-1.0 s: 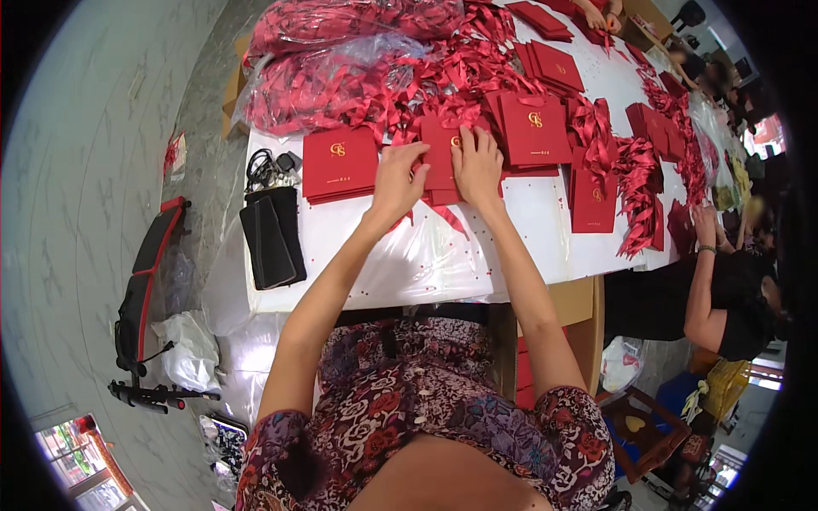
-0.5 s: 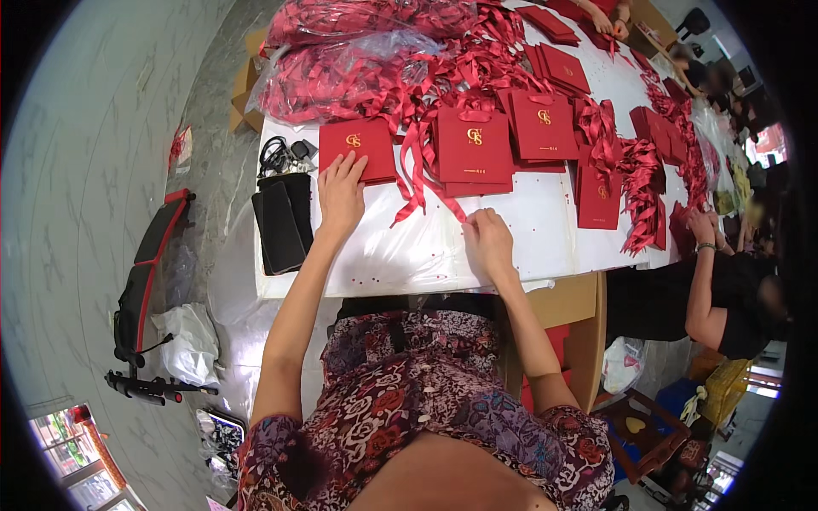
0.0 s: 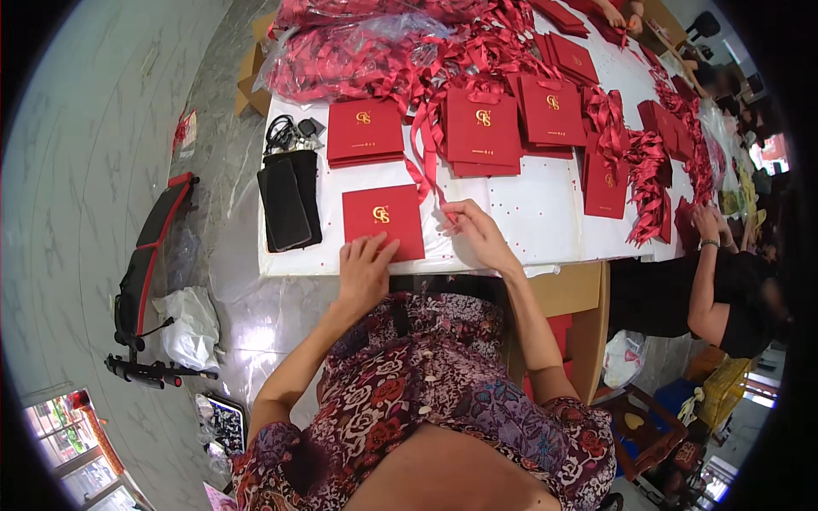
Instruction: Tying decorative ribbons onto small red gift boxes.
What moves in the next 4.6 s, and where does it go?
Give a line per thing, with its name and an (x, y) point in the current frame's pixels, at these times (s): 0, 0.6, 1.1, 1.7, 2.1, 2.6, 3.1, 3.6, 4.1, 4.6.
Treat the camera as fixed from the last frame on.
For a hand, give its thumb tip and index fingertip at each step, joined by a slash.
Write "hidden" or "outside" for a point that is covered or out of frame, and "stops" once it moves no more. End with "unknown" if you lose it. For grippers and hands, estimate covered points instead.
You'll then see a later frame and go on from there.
red paper gift bag with gold logo: (382, 222) (393, 234) (402, 242) (408, 254) (398, 249) (410, 257) (399, 248) (405, 244) stops
red satin ribbon: (435, 187) (458, 244) (459, 277) (455, 274) (447, 252) (449, 279) (432, 235) (435, 240) (420, 238) (423, 234)
left hand: (380, 264)/(395, 240) (403, 227)/(387, 191) (410, 224)/(404, 203) (415, 226)/(412, 213) (414, 230)/(414, 216) (424, 238)/(423, 230) (412, 219)/(404, 210) (441, 253)/(444, 245) (407, 240)/(410, 239) (390, 217)/(385, 197)
right hand: (455, 219)/(444, 210) (472, 258)/(465, 252) (420, 216)/(426, 218) (424, 217)/(430, 218) (431, 215)/(433, 213) (424, 208)/(425, 212) (428, 247)/(445, 242) (428, 217)/(432, 230) (424, 239)/(432, 221) (419, 233)/(423, 228)

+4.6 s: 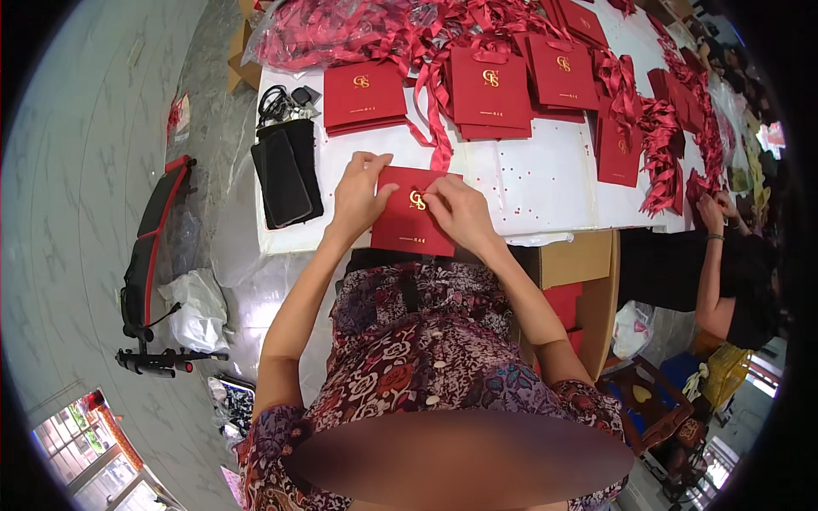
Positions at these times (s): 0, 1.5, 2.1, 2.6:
red paper gift bag with gold logo: (415, 211) (442, 231) stops
red satin ribbon: (431, 201) (488, 215) stops
left hand: (395, 183)/(389, 163) (409, 210)/(406, 196) (413, 207)/(413, 196) (411, 204)/(414, 196)

